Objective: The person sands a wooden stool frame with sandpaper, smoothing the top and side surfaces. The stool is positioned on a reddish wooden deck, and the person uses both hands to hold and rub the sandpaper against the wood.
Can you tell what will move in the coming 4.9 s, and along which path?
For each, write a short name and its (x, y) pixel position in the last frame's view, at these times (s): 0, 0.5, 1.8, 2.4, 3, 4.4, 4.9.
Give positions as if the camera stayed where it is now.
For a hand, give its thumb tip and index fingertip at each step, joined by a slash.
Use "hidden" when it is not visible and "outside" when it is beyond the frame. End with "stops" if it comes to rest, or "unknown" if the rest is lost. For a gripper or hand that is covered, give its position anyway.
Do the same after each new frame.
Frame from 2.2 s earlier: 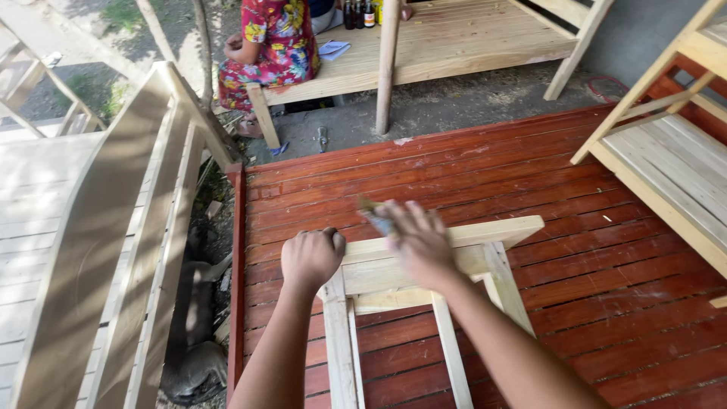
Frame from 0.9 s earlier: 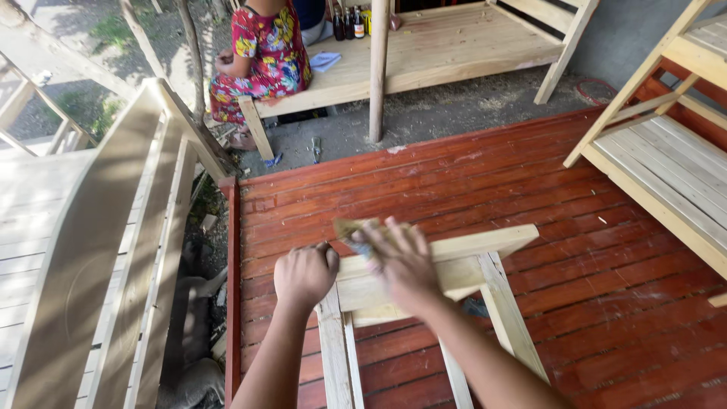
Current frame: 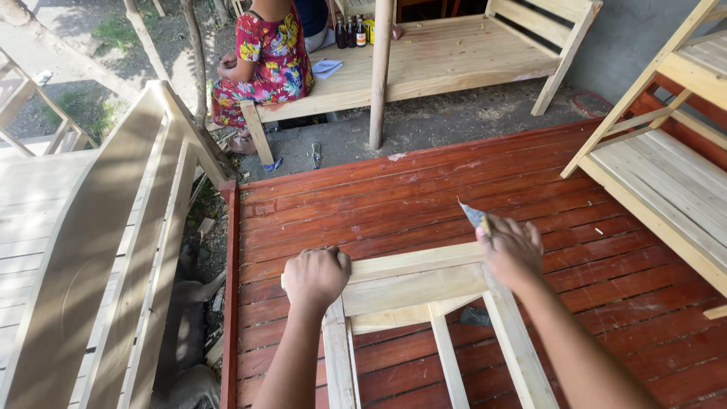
sheet of sandpaper: (476, 218) (494, 221) (294, 275) (499, 223) (315, 379) (326, 340) (306, 308)
left hand: (339, 253)/(334, 262) (354, 243)/(348, 252) (336, 345)/(321, 341) (327, 335)/(313, 337) (280, 392)/(298, 349) (319, 361)/(320, 321) (305, 343)/(302, 302)
right hand: (481, 224)/(483, 213) (504, 228)/(506, 228) (295, 294)/(293, 261) (500, 230)/(504, 230) (319, 342)/(313, 354) (366, 326)/(332, 300) (365, 343)/(336, 298)

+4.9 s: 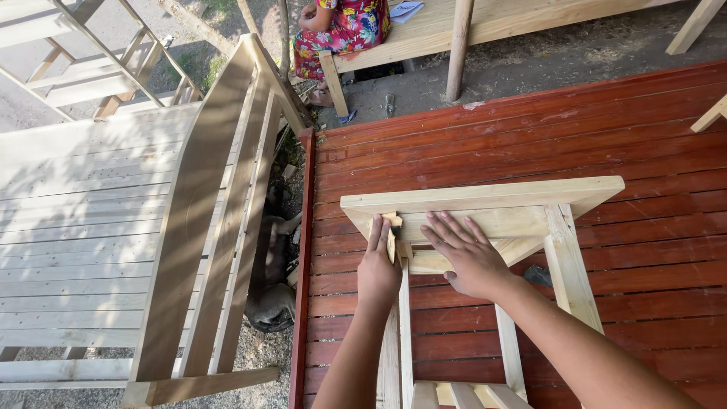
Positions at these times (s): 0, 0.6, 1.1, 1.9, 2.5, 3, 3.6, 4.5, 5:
sheet of sandpaper: (389, 233) (389, 278) (397, 292) (387, 292) (338, 311) (356, 276) (359, 253) (355, 248) (353, 266)
left hand: (386, 265)/(385, 227) (387, 312)/(391, 267) (396, 320)/(399, 276) (372, 311)/(376, 270) (340, 332)/(326, 288) (377, 296)/(377, 270) (370, 274)/(370, 253) (365, 268)/(368, 248) (363, 283)/(364, 264)
right hand: (446, 274)/(420, 226) (448, 272)/(419, 226) (450, 267)/(419, 222) (443, 272)/(425, 225) (438, 279)/(422, 231) (434, 290)/(425, 241) (430, 286)/(422, 237) (427, 288)/(416, 236) (427, 288)/(414, 239)

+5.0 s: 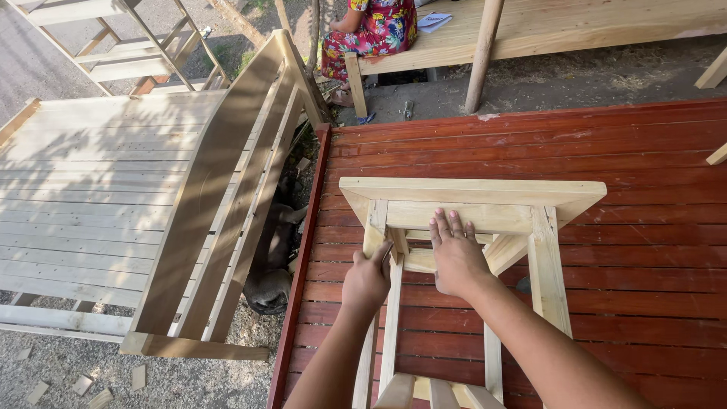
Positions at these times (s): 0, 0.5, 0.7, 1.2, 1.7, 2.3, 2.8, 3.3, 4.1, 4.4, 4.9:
sheet of sandpaper: (376, 242) (356, 338) (369, 255) (367, 344) (380, 352) (387, 323) (378, 376) (379, 388) (386, 274) (379, 325) (371, 356)
left hand: (385, 258)/(386, 240) (366, 359)/(371, 335) (378, 268)/(382, 249) (375, 368)/(383, 345) (389, 372)/(397, 349) (396, 351)/(402, 325) (383, 400)/(388, 366) (379, 389)/(381, 354) (389, 281)/(385, 258) (382, 334)/(382, 311) (376, 360)/(380, 342)
right hand: (447, 266)/(437, 219) (432, 269)/(424, 220) (384, 330)/(394, 287) (391, 358)/(399, 346) (420, 348)/(436, 359) (425, 341)/(438, 356) (422, 342)/(435, 360) (423, 338)/(436, 353) (431, 342)/(443, 359) (425, 342)/(438, 360) (425, 343)/(438, 363)

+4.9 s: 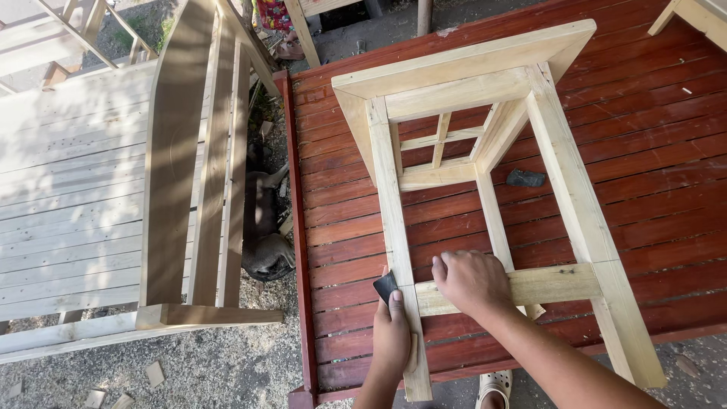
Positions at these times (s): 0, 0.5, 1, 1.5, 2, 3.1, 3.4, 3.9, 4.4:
sheet of sandpaper: (387, 287) (365, 223) (391, 258) (392, 252) (396, 315) (393, 290) (393, 284) (394, 286) (403, 304)
left hand: (394, 288)/(392, 274) (354, 211)/(356, 194) (401, 277)/(400, 258) (403, 278)/(405, 258) (419, 350)/(416, 323) (413, 334)/(415, 315) (409, 336)/(411, 318) (413, 327)/(418, 309) (420, 337)/(424, 316)
right hand: (437, 259)/(453, 275) (437, 255)/(451, 269) (434, 256)/(449, 270) (434, 250)/(448, 263) (432, 242)/(447, 258) (424, 274)/(433, 239) (422, 275)/(430, 240) (426, 271)/(432, 236) (432, 271)/(431, 233)

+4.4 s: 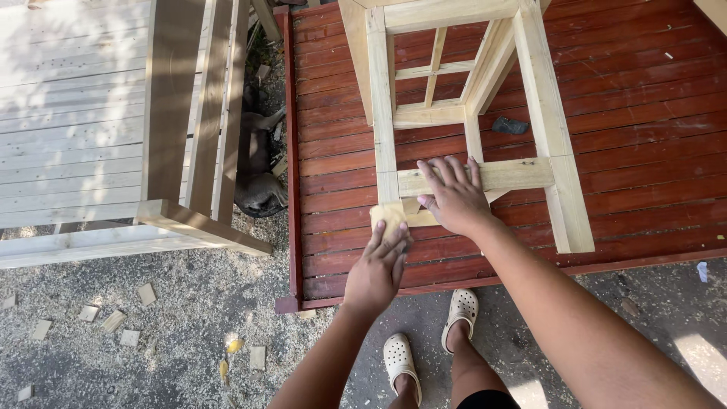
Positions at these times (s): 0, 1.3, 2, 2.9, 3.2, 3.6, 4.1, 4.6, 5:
sheet of sandpaper: (389, 222) (380, 154) (380, 114) (408, 278) (358, 249) (379, 131) (377, 180) (444, 143) (391, 139)
left hand: (401, 251)/(407, 234) (401, 180)/(397, 156) (390, 129)/(388, 104) (376, 232)/(404, 240) (338, 212)/(344, 236) (394, 150)/(395, 128) (384, 191)/(383, 188) (352, 123)/(357, 142) (358, 143)/(359, 157)
right hand: (418, 198)/(421, 162) (424, 190)/(429, 165) (414, 176)/(425, 186) (414, 175)/(425, 186) (414, 177)/(425, 190) (413, 190)/(422, 200) (401, 171)/(410, 136) (444, 115)/(430, 131) (383, 129)/(369, 146)

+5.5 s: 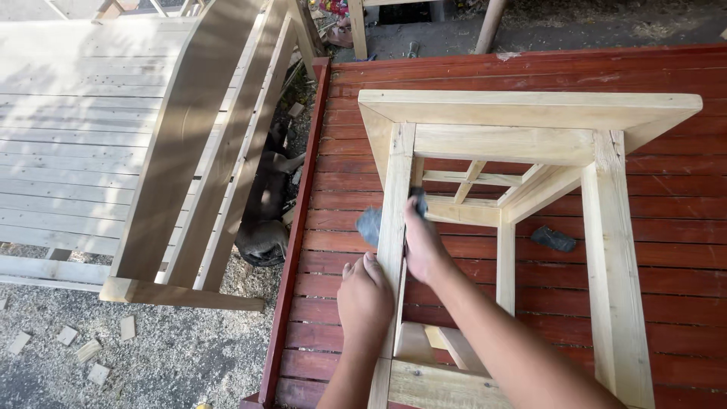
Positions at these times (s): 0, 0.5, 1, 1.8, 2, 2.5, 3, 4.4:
sheet of sandpaper: (395, 218) (388, 196) (384, 199) (389, 195) (389, 240) (395, 255) (399, 253) (403, 188)
left hand: (368, 255)/(371, 260) (368, 261)/(359, 253) (374, 256)/(366, 240) (366, 255)/(353, 248) (369, 256)/(359, 253) (370, 253)/(361, 248) (369, 251)/(367, 253) (372, 204)/(372, 216)
right hand: (412, 206)/(388, 218) (411, 184)/(387, 195) (404, 186)/(381, 199) (395, 188)/(378, 204) (381, 241)/(365, 255) (385, 250)/(361, 244) (392, 241)/(392, 223) (401, 198)/(391, 187)

